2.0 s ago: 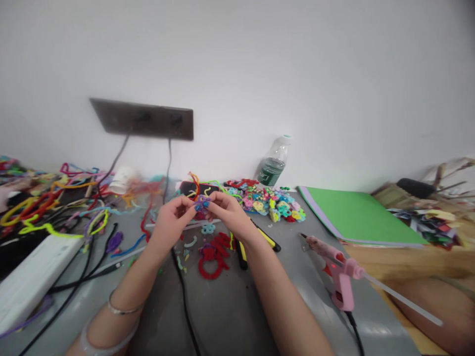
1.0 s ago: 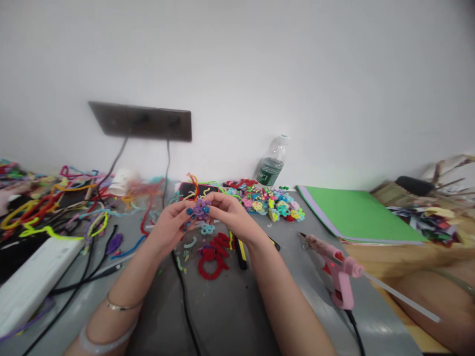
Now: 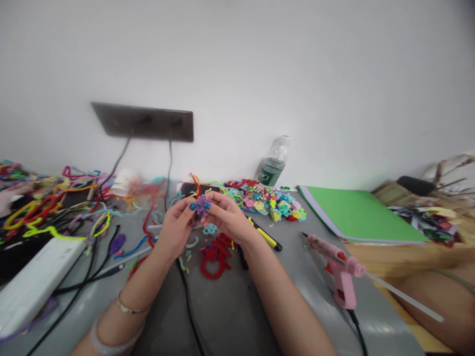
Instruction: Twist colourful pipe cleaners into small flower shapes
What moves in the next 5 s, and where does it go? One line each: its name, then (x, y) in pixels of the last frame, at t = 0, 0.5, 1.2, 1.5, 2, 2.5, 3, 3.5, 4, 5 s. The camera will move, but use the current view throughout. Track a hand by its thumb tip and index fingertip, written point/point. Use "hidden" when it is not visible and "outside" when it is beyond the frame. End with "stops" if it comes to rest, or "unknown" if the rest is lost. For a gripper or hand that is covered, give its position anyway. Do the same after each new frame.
left hand: (199, 204)/(199, 206) (203, 204)/(201, 205) (204, 205)/(202, 204) (207, 207)/(205, 209) (207, 207)/(207, 211) (208, 208)/(205, 212) (207, 206)/(203, 204) (206, 211)/(210, 210) (206, 209)/(210, 211) (206, 207)/(207, 207)

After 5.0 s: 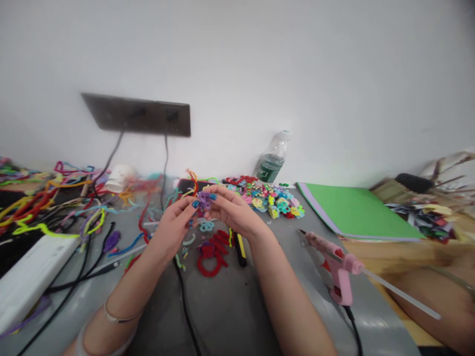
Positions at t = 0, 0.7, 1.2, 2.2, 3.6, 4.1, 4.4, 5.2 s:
left hand: (202, 204)/(203, 204) (202, 205)/(201, 205) (202, 203)/(199, 202) (198, 205)/(193, 194) (192, 195)/(195, 197) (198, 202)/(199, 201) (200, 205)/(201, 206) (199, 207)/(197, 208)
right hand: (209, 197)/(203, 195) (205, 198)/(210, 200) (203, 199)/(209, 203) (202, 199)/(204, 211) (205, 194)/(207, 200) (199, 201)/(201, 201) (198, 205)/(199, 209) (197, 207)/(200, 208)

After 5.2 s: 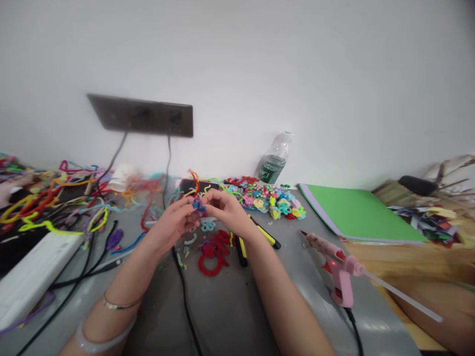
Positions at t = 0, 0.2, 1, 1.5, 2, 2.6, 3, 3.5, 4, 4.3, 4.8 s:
purple pipe cleaner flower: (199, 205) (197, 211) (199, 206) (199, 207) (199, 217) (201, 228) (198, 206) (197, 201) (198, 215) (198, 219) (196, 205)
left hand: (201, 206)/(199, 208) (201, 214)/(200, 214) (199, 203)/(200, 206) (200, 206)/(202, 207) (204, 214)/(204, 215) (207, 228)/(207, 229) (201, 205)/(199, 206) (199, 202)/(197, 203) (202, 218)/(196, 215) (200, 220)/(196, 219) (199, 203)/(195, 206)
right hand: (199, 207)/(201, 208) (197, 210)/(199, 213) (202, 203)/(204, 208) (199, 208)/(205, 206) (198, 215)/(203, 217) (199, 225)/(202, 231) (199, 211)/(200, 208) (198, 202)/(199, 203) (197, 214)/(197, 220) (197, 218)/(198, 221) (196, 209)/(198, 206)

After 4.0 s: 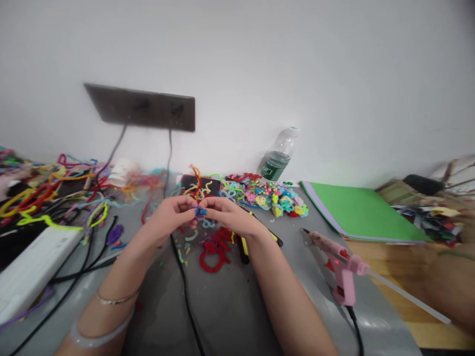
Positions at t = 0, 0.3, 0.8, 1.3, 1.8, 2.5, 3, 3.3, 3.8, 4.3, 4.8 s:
purple pipe cleaner flower: (200, 212) (200, 215) (198, 201) (198, 200) (202, 200) (202, 201) (202, 204) (200, 198) (201, 197) (201, 199) (202, 203)
left hand: (204, 214)/(198, 211) (202, 217)/(198, 216) (201, 200)/(196, 202) (202, 201)/(197, 197) (202, 202)/(201, 197) (204, 202)/(201, 202) (201, 202)/(198, 195) (201, 202)/(194, 193) (203, 201)/(200, 194) (201, 198)/(200, 197) (203, 203)/(204, 206)
right hand: (199, 211)/(198, 216) (199, 214)/(199, 218) (198, 205)/(200, 202) (197, 200)/(200, 203) (204, 197)/(206, 202) (202, 199)/(207, 199) (203, 201)/(205, 206) (200, 197)/(204, 198) (201, 198)/(207, 202) stops

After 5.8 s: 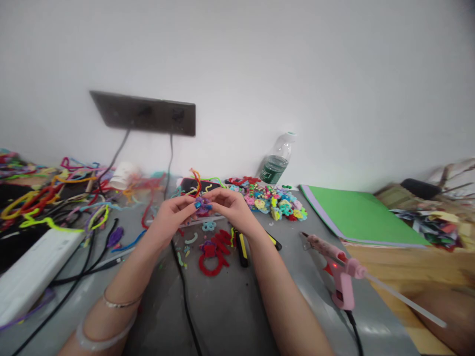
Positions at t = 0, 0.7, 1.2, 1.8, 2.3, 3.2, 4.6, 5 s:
purple pipe cleaner flower: (202, 204) (202, 204) (202, 203) (203, 198) (204, 205) (208, 213) (210, 212) (212, 204)
left hand: (201, 204)/(201, 206) (199, 202)/(203, 205) (201, 205)/(196, 203) (194, 199)/(194, 196) (205, 204)/(202, 206) (207, 210)/(202, 217) (213, 210)/(210, 216) (213, 208)/(208, 207)
right hand: (206, 204)/(203, 199) (207, 203)/(205, 198) (206, 201)/(203, 193) (207, 197)/(206, 194) (204, 201)/(207, 203) (209, 207)/(209, 206) (211, 212)/(213, 209) (212, 204)/(212, 201)

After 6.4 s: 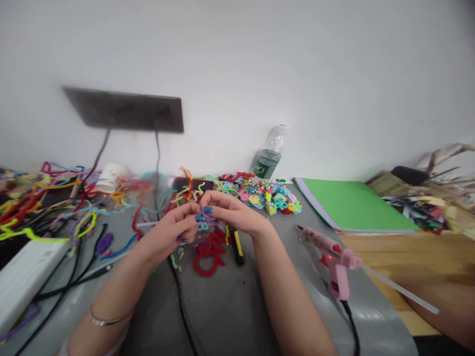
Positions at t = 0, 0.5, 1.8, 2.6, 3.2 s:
purple pipe cleaner flower: (206, 215) (201, 215) (195, 201) (194, 200) (196, 204)
left hand: (204, 216)/(200, 218) (198, 212)/(194, 230) (192, 200)/(190, 199) (190, 202)/(187, 195) (197, 203)/(195, 208)
right hand: (203, 209)/(204, 213) (196, 211)/(199, 210) (197, 197)/(203, 198) (197, 198)/(200, 198) (197, 204)/(195, 200)

